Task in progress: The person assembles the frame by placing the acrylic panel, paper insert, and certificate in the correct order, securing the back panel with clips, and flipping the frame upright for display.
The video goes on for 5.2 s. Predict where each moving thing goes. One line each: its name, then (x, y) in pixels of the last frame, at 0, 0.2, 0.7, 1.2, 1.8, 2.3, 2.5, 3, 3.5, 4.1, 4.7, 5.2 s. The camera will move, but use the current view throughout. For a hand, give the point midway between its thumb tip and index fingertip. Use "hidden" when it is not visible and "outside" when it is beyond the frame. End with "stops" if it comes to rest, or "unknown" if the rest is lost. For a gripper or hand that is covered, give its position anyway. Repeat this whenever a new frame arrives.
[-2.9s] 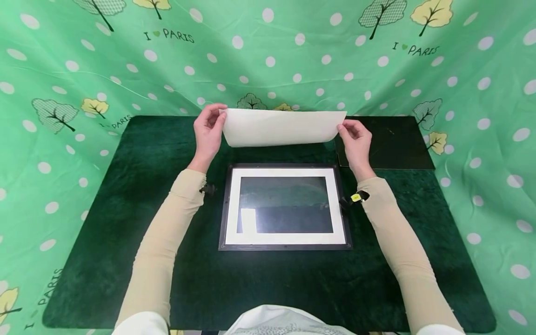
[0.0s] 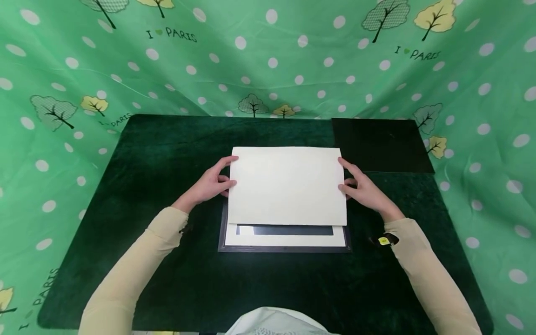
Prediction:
paper certificate with red border and white back: (286, 185) (285, 191) (285, 200) (284, 203) (284, 206) (285, 206) (285, 206) (286, 197) (283, 181) stops
black picture frame: (285, 207) (285, 207) (285, 207) (285, 207) (285, 207) (285, 207) (285, 206) (286, 197) (283, 183) stops
left hand: (233, 169) (232, 177) (232, 184) (230, 189) (230, 196) (228, 196) (228, 196) (232, 185) (230, 172) stops
right hand: (337, 172) (335, 178) (334, 188) (332, 190) (331, 200) (335, 201) (335, 201) (338, 188) (334, 173) (333, 170) (339, 174) (370, 170)

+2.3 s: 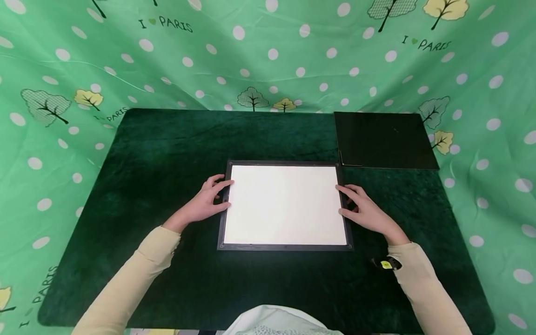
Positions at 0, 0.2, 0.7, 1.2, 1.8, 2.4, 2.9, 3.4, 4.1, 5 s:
paper certificate with red border and white back: (285, 205) (285, 205) (286, 195) (284, 179) stops
black picture frame: (285, 205) (285, 205) (286, 195) (284, 180) stops
left hand: (227, 194) (227, 194) (231, 182) (228, 169) (227, 167) (227, 166) (227, 166) (226, 166) (226, 165) (233, 161)
right hand: (337, 199) (337, 199) (340, 185) (336, 170) (334, 166) (341, 171) (374, 167) (409, 165) (423, 157) (429, 148)

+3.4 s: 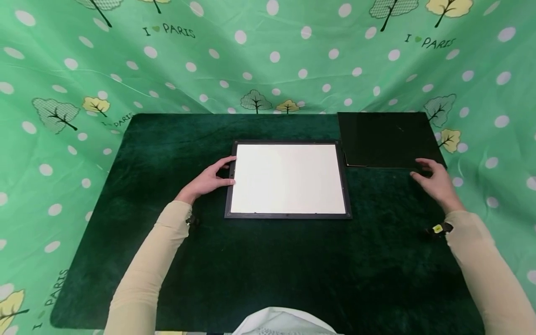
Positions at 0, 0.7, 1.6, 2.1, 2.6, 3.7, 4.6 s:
black back panel with stand: (389, 140) (389, 140) (390, 140) (395, 139) (403, 134) (416, 127) (391, 125)
left hand: (230, 168) (230, 168) (236, 163) (262, 161) (280, 159) (346, 138) (330, 130)
right hand: (414, 164) (429, 156) (435, 147) (443, 145) (466, 138) (491, 131) (458, 137)

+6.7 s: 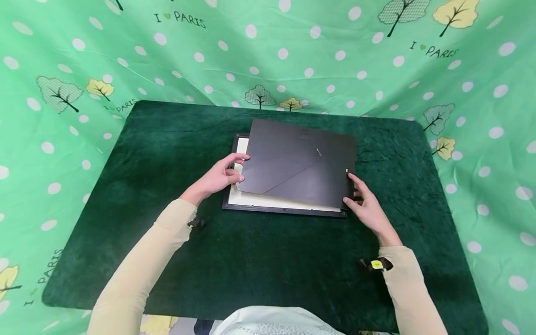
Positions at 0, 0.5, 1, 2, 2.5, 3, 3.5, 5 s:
black back panel with stand: (299, 163) (290, 172) stops
left hand: (243, 168) (233, 181) (232, 183) stops
right hand: (346, 186) (337, 190) (332, 191) (331, 190) (331, 191) (332, 191) (332, 191) (328, 190)

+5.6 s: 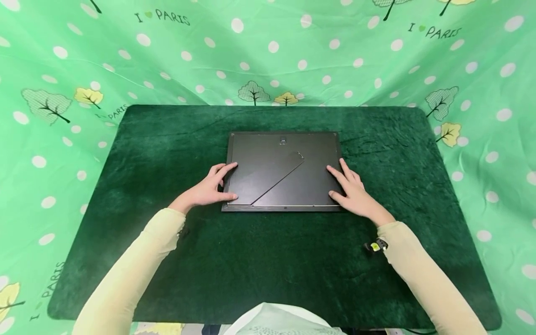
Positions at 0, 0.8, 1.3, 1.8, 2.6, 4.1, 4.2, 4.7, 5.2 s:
black picture frame: (284, 171) (284, 172) (284, 171) (287, 155) stops
black back panel with stand: (284, 170) (284, 171) (284, 170) (287, 155) stops
left hand: (232, 180) (234, 177) (235, 175) (239, 159) (237, 160) (237, 163) stops
right hand: (327, 179) (326, 178) (325, 177) (326, 160) (337, 154) (341, 150) (340, 151) (339, 153) (340, 156)

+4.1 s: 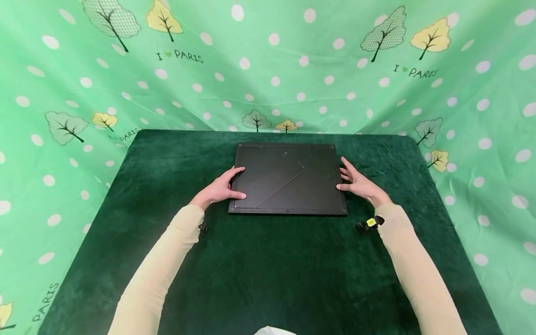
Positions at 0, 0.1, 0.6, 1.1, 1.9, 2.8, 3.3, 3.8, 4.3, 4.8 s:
right hand: (338, 171) (337, 172) (336, 174) (337, 177) (336, 179) (324, 194) (323, 191) stops

